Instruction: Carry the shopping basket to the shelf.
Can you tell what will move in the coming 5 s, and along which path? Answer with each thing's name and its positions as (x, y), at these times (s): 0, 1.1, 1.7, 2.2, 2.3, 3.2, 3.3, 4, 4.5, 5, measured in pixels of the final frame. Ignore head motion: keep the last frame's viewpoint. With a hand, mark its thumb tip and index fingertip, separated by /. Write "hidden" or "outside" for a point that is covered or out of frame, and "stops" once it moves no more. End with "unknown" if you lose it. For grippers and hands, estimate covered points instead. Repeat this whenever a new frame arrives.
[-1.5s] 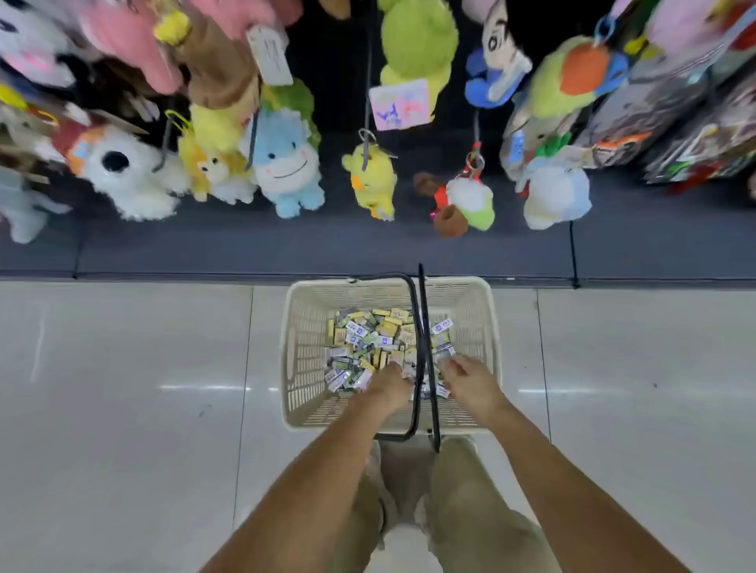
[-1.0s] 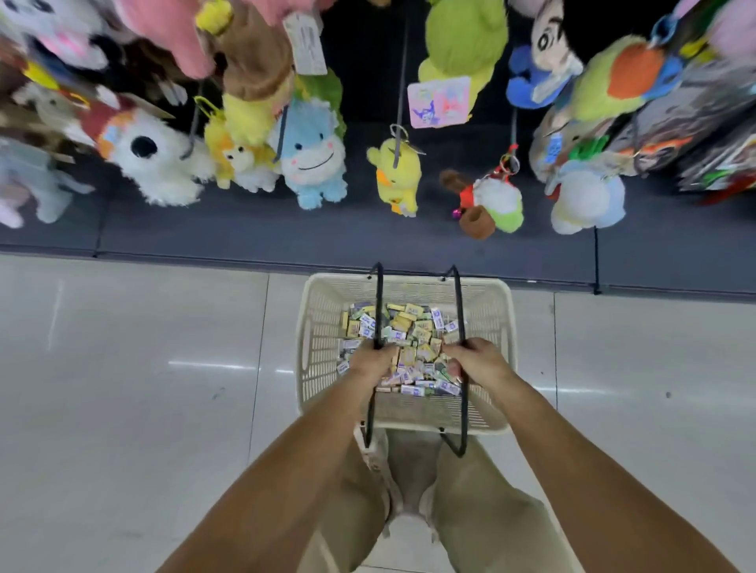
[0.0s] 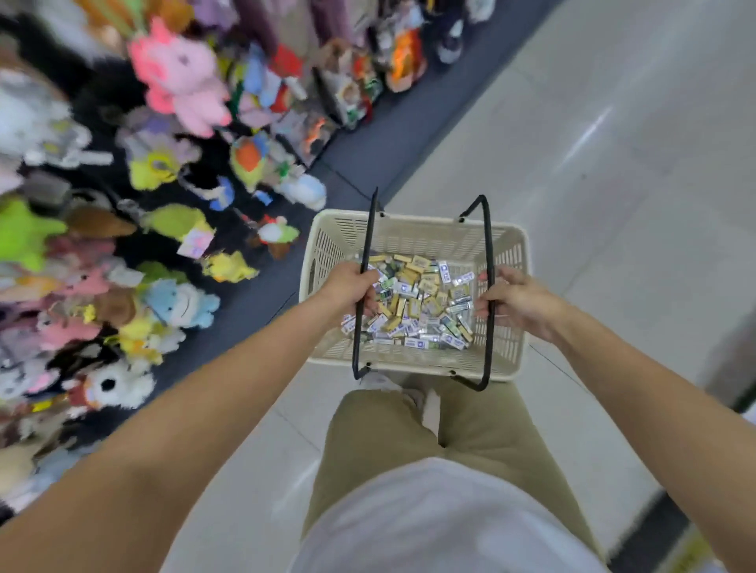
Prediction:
beige shopping basket: (413, 295) outside outside outside outside outside outside outside outside outside
left hand: (382, 270)/(381, 277) outside outside outside outside outside outside outside outside outside
right hand: (485, 297)/(482, 279) outside outside outside outside outside outside outside outside outside

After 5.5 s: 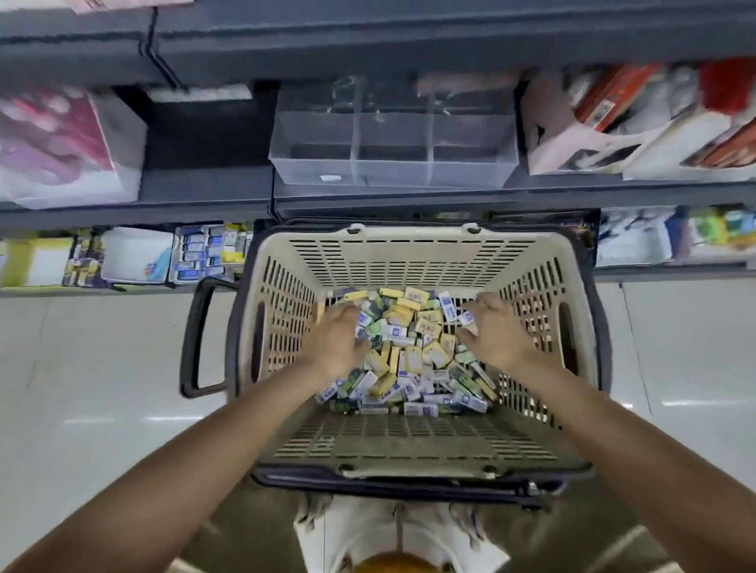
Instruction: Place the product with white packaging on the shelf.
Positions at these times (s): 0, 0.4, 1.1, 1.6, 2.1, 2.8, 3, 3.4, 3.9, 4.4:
bunch of white and blue erasers: hidden hidden (392, 338) (336, 293) (335, 296) (376, 295) (379, 294) (380, 301) (395, 302) (389, 304)
white eraser with blue label: hidden hidden hidden hidden (355, 308) (390, 293) (397, 295) (403, 299) (402, 303) (396, 305)
left hand: (369, 338)/(356, 302) (398, 339)/(395, 321) (383, 335)/(384, 322) (337, 292)/(336, 283) (342, 294)/(343, 284) (376, 280)/(391, 289) (382, 288)/(393, 288) (395, 298)/(396, 293) (407, 296)/(408, 291) (403, 300)/(401, 296)
right hand: (461, 332)/(464, 304) (422, 393)/(430, 376) (428, 333)/(425, 325) (371, 314)/(368, 315) (357, 314)/(361, 310) (393, 288)/(392, 278) (398, 288)/(396, 276) (405, 289)/(405, 280) (430, 278)/(428, 275) (443, 311)/(454, 312)

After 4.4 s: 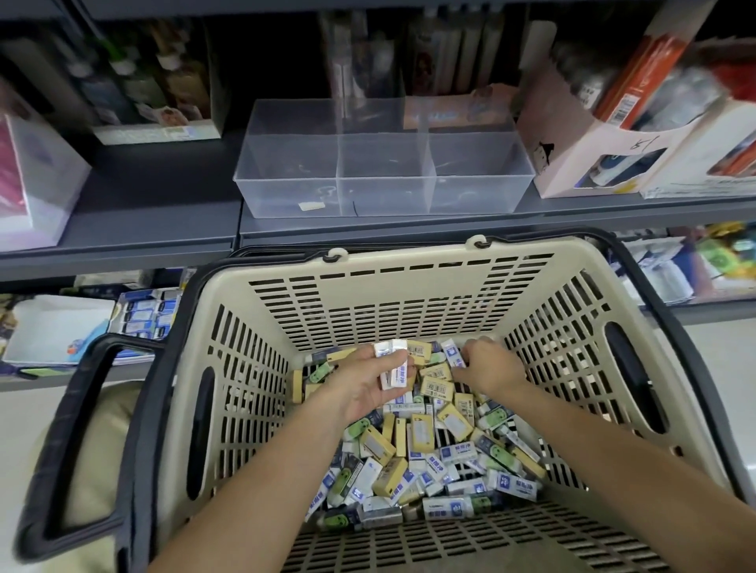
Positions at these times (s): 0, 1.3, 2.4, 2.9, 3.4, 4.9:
bunch of white and blue erasers: (390, 364) (376, 358) (365, 317) (240, 189) (219, 197) (213, 166)
white eraser with blue label: hidden (422, 346) (412, 323) (326, 179) hidden hidden
left hand: (408, 356)/(405, 352) (397, 348)/(394, 344) (384, 314)/(376, 303) (255, 178)/(242, 160) (239, 191)/(232, 175) (219, 155)/(230, 150)
right hand: (455, 370)/(470, 371) (427, 355)/(424, 353) (410, 325)/(407, 314) (299, 166)/(340, 156) (244, 186)/(266, 190) (234, 139)/(236, 149)

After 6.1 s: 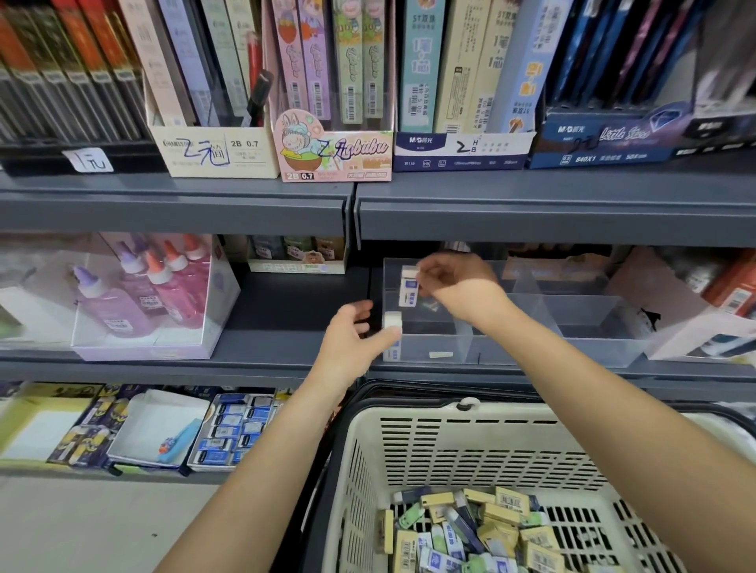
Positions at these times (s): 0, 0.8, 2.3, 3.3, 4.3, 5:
bunch of white and blue erasers: (409, 286) (392, 310) stops
white eraser with blue label: hidden hidden hidden hidden (505, 507) (517, 518)
white eraser with blue label: hidden hidden hidden (430, 508) (481, 515) (480, 498)
white eraser with blue label: hidden hidden (502, 543) (412, 501) (465, 495) (438, 459)
left hand: (397, 332)/(373, 304) (460, 451)/(449, 409) (495, 537)/(488, 559) (431, 510)/(430, 504) (480, 518)/(484, 506) (471, 494)/(465, 473)
right hand: (414, 280)/(410, 277) (496, 422)/(482, 414) (498, 557)/(496, 530) (458, 571)/(464, 536) (495, 511)/(492, 496) (512, 525)/(515, 515)

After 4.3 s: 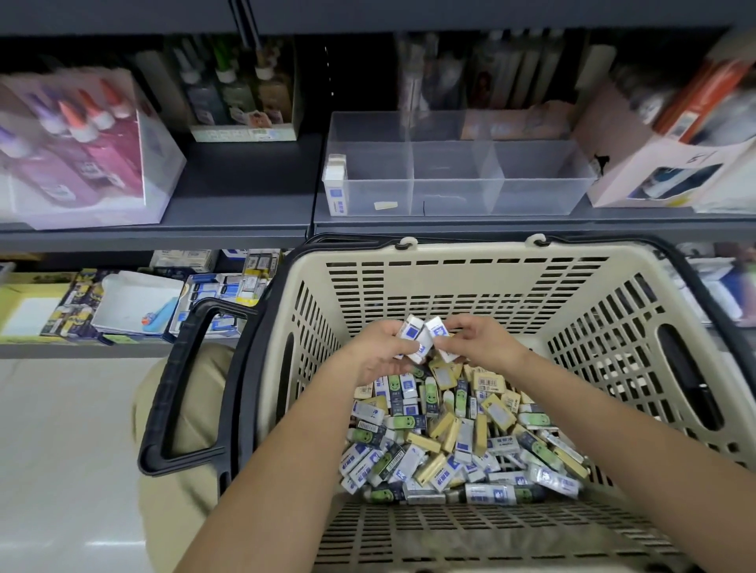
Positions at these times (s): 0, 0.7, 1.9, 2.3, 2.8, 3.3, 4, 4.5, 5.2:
white eraser with blue label: (442, 338) (446, 339) (367, 133) (340, 164) hidden hidden hidden hidden hidden
white eraser with blue label: (422, 346) (419, 331) (323, 191) (324, 192) (337, 180) (335, 124) (336, 149) hidden hidden
white eraser with blue label: (409, 332) (384, 302) (284, 178) (288, 180) (299, 167) (295, 165) (314, 167) (323, 158) (348, 142)
left hand: (420, 347)/(426, 340) (412, 329)/(408, 312) (315, 186)/(307, 178) (316, 185)/(309, 177) (328, 168)/(327, 170) (297, 163)/(304, 155) (315, 166)/(310, 155) (321, 166)/(317, 141) (344, 156)/(337, 142)
right hand: (432, 340)/(432, 332) (441, 344)/(444, 336) (379, 134)/(376, 123) (354, 155)/(340, 159) (341, 161)/(336, 159) (345, 119)/(338, 109) (352, 144)/(338, 142) (339, 136)/(331, 135) (358, 125)/(357, 124)

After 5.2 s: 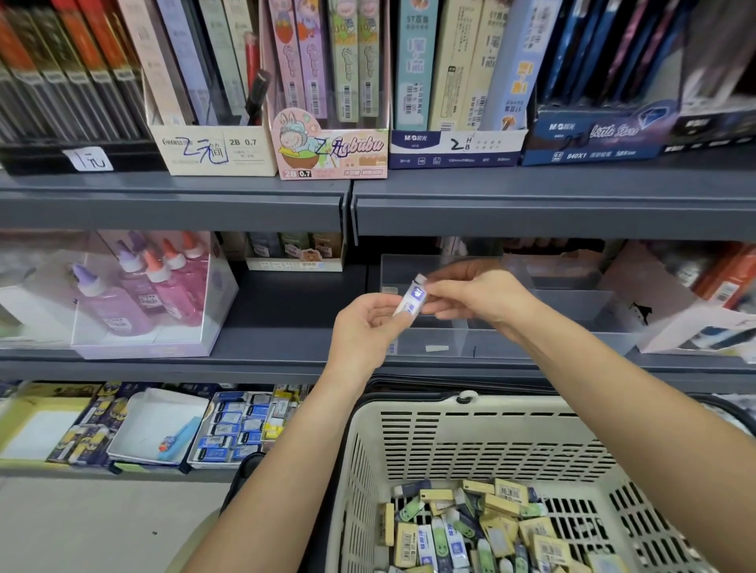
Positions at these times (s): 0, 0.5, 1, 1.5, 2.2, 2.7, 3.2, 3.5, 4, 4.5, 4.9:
white eraser with blue label: (411, 299) (404, 336) stops
handful of white and blue erasers: hidden hidden hidden outside outside outside outside outside (493, 561) (562, 539) (566, 532)
left hand: (405, 309)/(398, 296) (394, 331)/(381, 310) (422, 384)/(416, 357) (436, 511)/(432, 477) (439, 522)/(438, 501) (435, 516)/(438, 500) (438, 517)/(438, 501) (439, 516)/(440, 502) (467, 521)/(458, 505) (439, 558)/(459, 535) (436, 546)/(464, 524)
right hand: (420, 284)/(419, 281) (413, 328)/(405, 326) (476, 372)/(462, 344) outside outside outside outside outside outside (536, 559)/(537, 553) (539, 557)/(539, 538)

